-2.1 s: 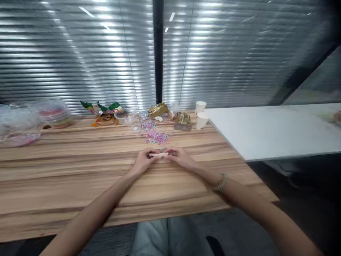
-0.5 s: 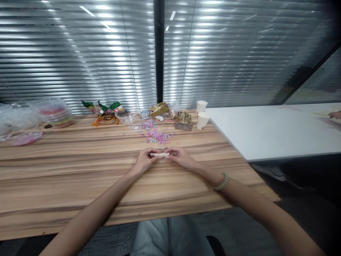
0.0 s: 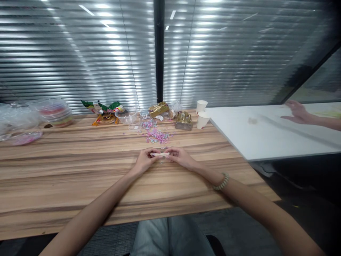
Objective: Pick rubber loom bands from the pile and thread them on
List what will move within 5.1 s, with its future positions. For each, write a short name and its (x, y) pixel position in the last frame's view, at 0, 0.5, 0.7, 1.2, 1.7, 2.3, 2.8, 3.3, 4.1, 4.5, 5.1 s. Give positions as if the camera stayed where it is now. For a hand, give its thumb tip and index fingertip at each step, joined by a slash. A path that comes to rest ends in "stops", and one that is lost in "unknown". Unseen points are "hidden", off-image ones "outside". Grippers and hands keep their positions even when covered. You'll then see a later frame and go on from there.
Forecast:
pale wooden clip: (160, 154) (160, 151) (160, 150) (162, 143) (164, 144) (158, 146) (98, 145) outside hidden hidden hidden
pale wooden clip: (253, 121) (253, 121) (253, 121) (253, 121) (249, 118) (242, 124) (192, 158) (183, 155) (164, 154) stops
left hand: (163, 156)/(161, 154) (160, 152)/(159, 152) (157, 149)/(156, 151) (156, 148)/(154, 147) (157, 149)/(154, 148) (155, 148)/(154, 145) (96, 149)/(95, 147) (92, 150)/(93, 149) (163, 156)/(163, 152) (164, 156)/(163, 155) (155, 147)/(156, 147)
right hand: (165, 157)/(164, 155) (170, 150)/(166, 147) (190, 138)/(187, 139) (244, 127)/(242, 124) (237, 126)/(236, 127) (233, 134)/(230, 133) (197, 157)/(191, 155) (181, 153)/(179, 154) (167, 157)/(161, 152) (168, 156)/(164, 155) (169, 157)/(163, 155)

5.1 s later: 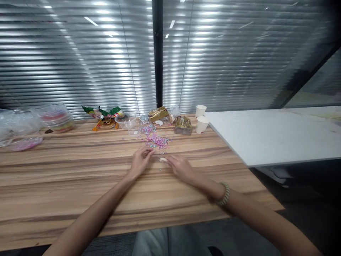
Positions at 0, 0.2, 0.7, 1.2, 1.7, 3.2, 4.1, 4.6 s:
pale wooden clip: (165, 160) (166, 157) (167, 155) (171, 152) (172, 153) (170, 153) (166, 161) (167, 159)
small rubber loom band: hidden hidden hidden (161, 151) (168, 158) (170, 157) hidden hidden
left hand: (155, 153)/(155, 152) (146, 144)/(148, 144) (149, 144)/(148, 144) (162, 152)/(160, 151) (171, 163)/(170, 165) (170, 164)/(170, 168) (170, 162)/(162, 159) (169, 159)/(166, 161)
right hand: (168, 162)/(162, 160) (170, 160)/(164, 158) (169, 159)/(166, 158) (168, 157)/(168, 155) (171, 154)/(171, 157) unknown

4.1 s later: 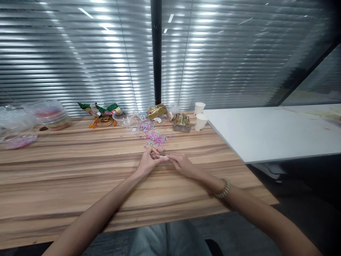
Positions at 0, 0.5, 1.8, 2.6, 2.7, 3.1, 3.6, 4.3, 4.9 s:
pale wooden clip: (165, 158) (166, 156) (174, 150) (172, 153) stops
small rubber loom band: hidden hidden hidden hidden hidden (159, 149) (164, 153) stops
left hand: (168, 159)/(161, 156) (167, 157)/(164, 158) (154, 149)/(154, 151) (151, 145)/(151, 146) (151, 144)/(151, 145) (161, 149)/(160, 150) (165, 152)/(164, 154) (167, 155)/(166, 157) (165, 154)/(168, 151)
right hand: (169, 159)/(164, 162) (167, 157)/(167, 159) (167, 155)/(167, 152) (165, 156)/(165, 155) (165, 156)/(165, 155) (166, 155)/(165, 153) (167, 153)/(169, 156) stops

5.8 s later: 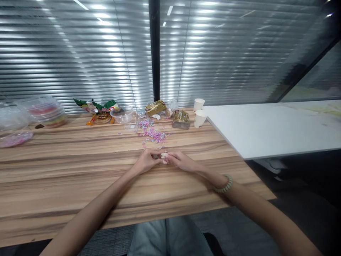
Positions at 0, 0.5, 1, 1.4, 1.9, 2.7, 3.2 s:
pale wooden clip: (165, 156) (171, 146) (164, 156) (166, 150) (164, 156) (165, 151) (166, 149)
left hand: (167, 161)/(169, 155) (168, 157)/(169, 161) (162, 148)/(163, 154) (167, 154)/(168, 158) (164, 150)/(165, 154) (164, 151)/(164, 146) (163, 153)/(163, 147)
right hand: (166, 155)/(168, 163) (171, 145)/(172, 152) (167, 157)/(166, 161) (168, 151)/(167, 158) (168, 158)/(168, 164) (167, 152)/(165, 159) (170, 148)/(170, 154)

